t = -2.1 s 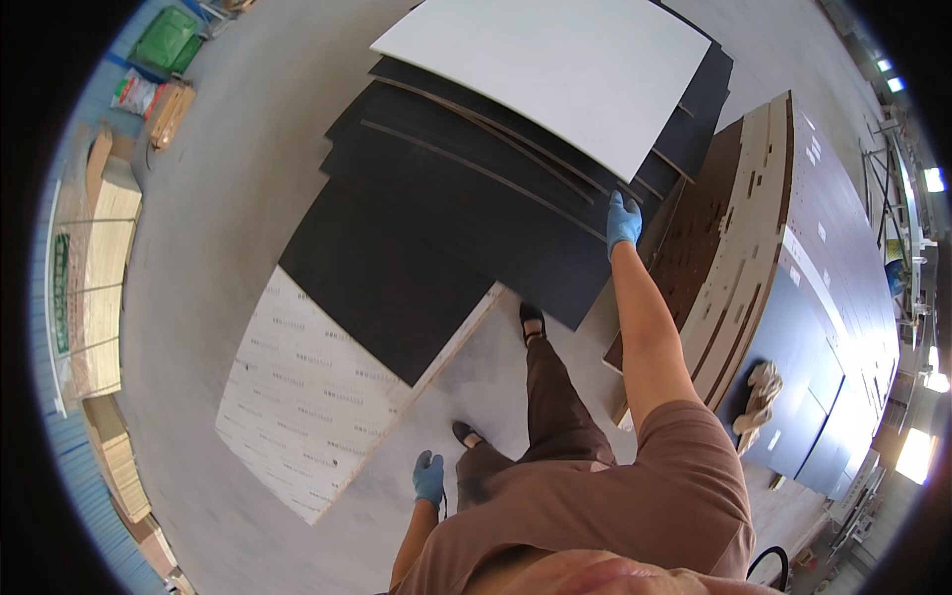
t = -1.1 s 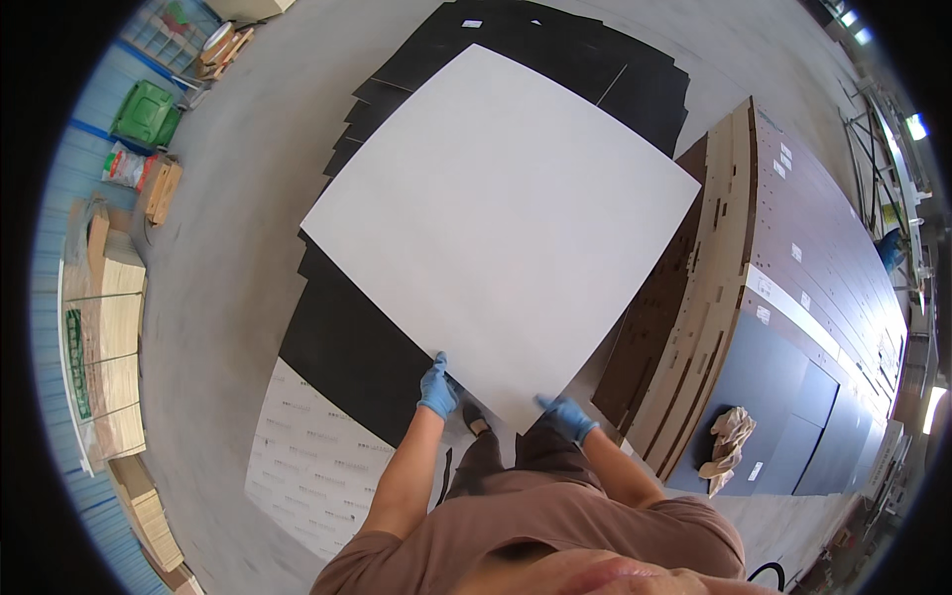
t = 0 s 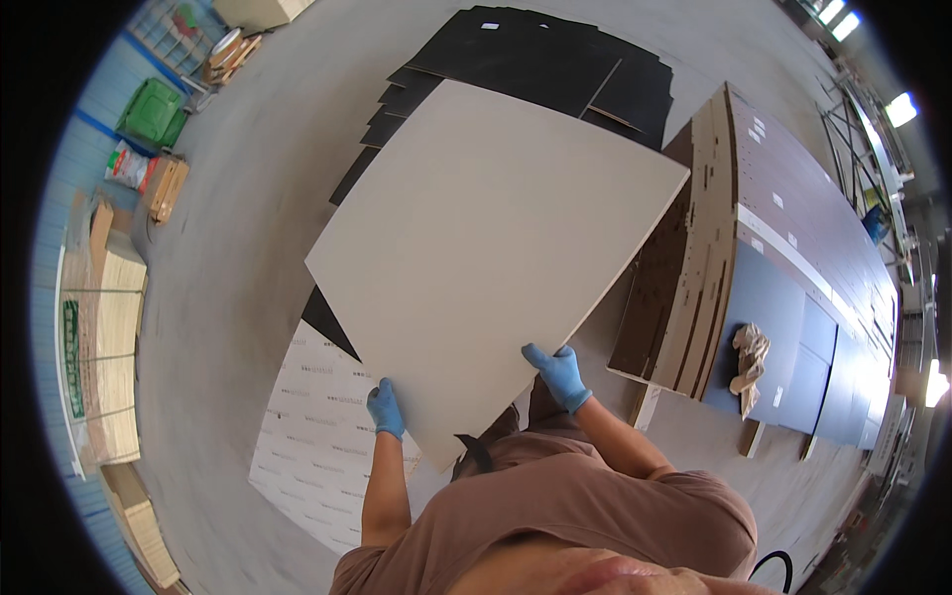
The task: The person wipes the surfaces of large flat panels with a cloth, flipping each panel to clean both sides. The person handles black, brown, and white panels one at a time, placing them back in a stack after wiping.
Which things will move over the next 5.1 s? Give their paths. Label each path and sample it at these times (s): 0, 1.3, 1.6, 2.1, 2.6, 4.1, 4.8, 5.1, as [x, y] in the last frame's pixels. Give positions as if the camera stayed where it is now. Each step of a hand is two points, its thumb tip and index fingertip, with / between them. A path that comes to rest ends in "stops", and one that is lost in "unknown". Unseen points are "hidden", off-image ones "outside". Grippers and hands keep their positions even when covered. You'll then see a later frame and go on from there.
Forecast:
large white panel: [483, 253] [471, 273] [468, 275] [420, 320] [407, 305] stops
black labeled panel with brown underside: [631, 94] [631, 94] [631, 94] [631, 94] [631, 94] [631, 94] [555, 77] [552, 119]
black panel with white label: [513, 59] [513, 59] [513, 59] [513, 59] [513, 59] [536, 138] [528, 143] [504, 153]
left hand: [383, 378]/[390, 385] [393, 400]/[399, 418] [376, 408]/[390, 421] [341, 460]/[361, 469] [349, 455]/[357, 463] [502, 255]/[502, 262] [484, 266]/[486, 271] [489, 262]/[492, 267]
right hand: [525, 347]/[522, 341] [510, 395]/[505, 392] [505, 398]/[501, 390] [475, 440]/[471, 438] [519, 339]/[520, 338] [621, 127]/[634, 120] [616, 132]/[621, 146] [582, 219]/[582, 237]

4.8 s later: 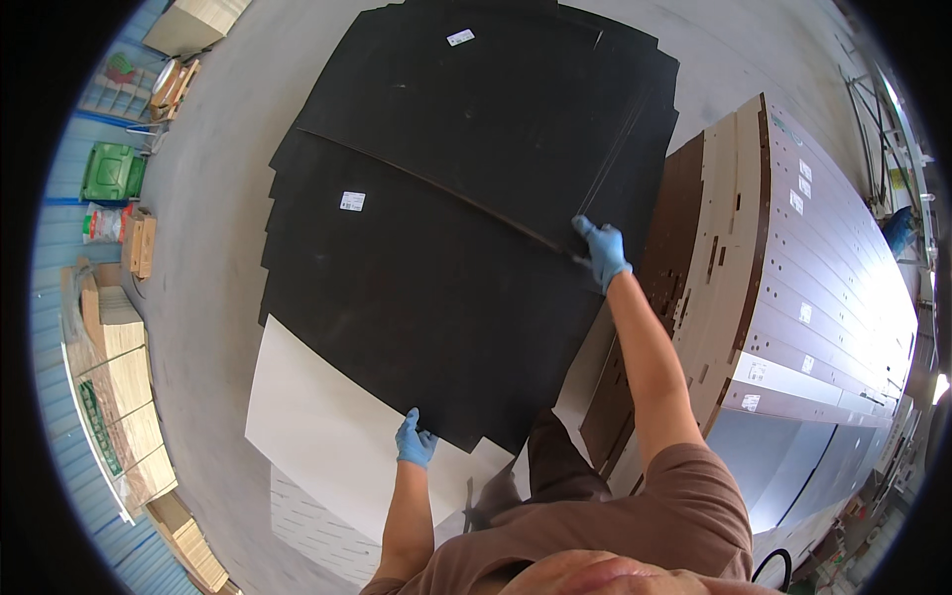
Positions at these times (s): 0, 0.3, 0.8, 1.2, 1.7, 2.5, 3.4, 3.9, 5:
black labeled panel with brown underside: [476, 126] [475, 205] [466, 296] [464, 309] [430, 439] outside outside outside [814, 577]
black panel with white label: [424, 297] [391, 329] hidden hidden hidden hidden hidden hidden hidden
left hand: [414, 408]/[419, 408] [419, 402]/[426, 401] [422, 372]/[395, 383] [413, 376]/[409, 378] [404, 431]/[405, 413] outside outside outside [807, 560]/[809, 553]
right hand: [576, 218]/[588, 223] [521, 357]/[526, 363] [533, 432]/[536, 437] [536, 427]/[538, 427] [591, 426]/[573, 416] unknown

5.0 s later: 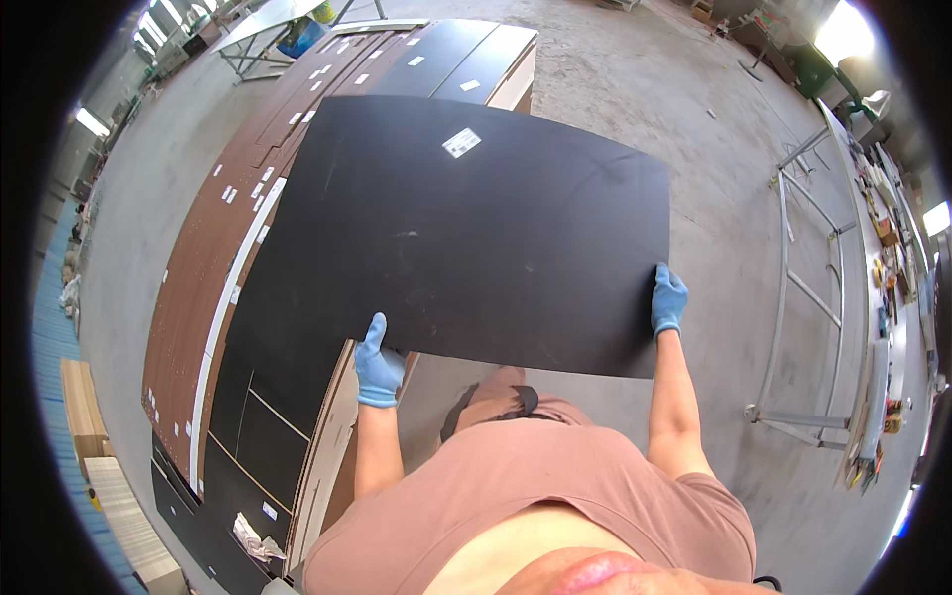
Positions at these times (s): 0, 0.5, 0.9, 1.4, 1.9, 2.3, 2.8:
black labeled panel with brown underside: [469, 231] [484, 125] [470, 90] [447, 83] [443, 94] stops
left hand: [380, 320]/[389, 304] [439, 208]/[445, 208] [462, 157]/[469, 162] [467, 128]/[476, 133] [477, 124]/[491, 129] [482, 128]/[499, 134] [481, 136]/[492, 134]
right hand: [662, 268]/[659, 273] [605, 84]/[608, 96] [543, 32]/[547, 41] [500, 29]/[504, 35] [488, 45]/[497, 44] stops

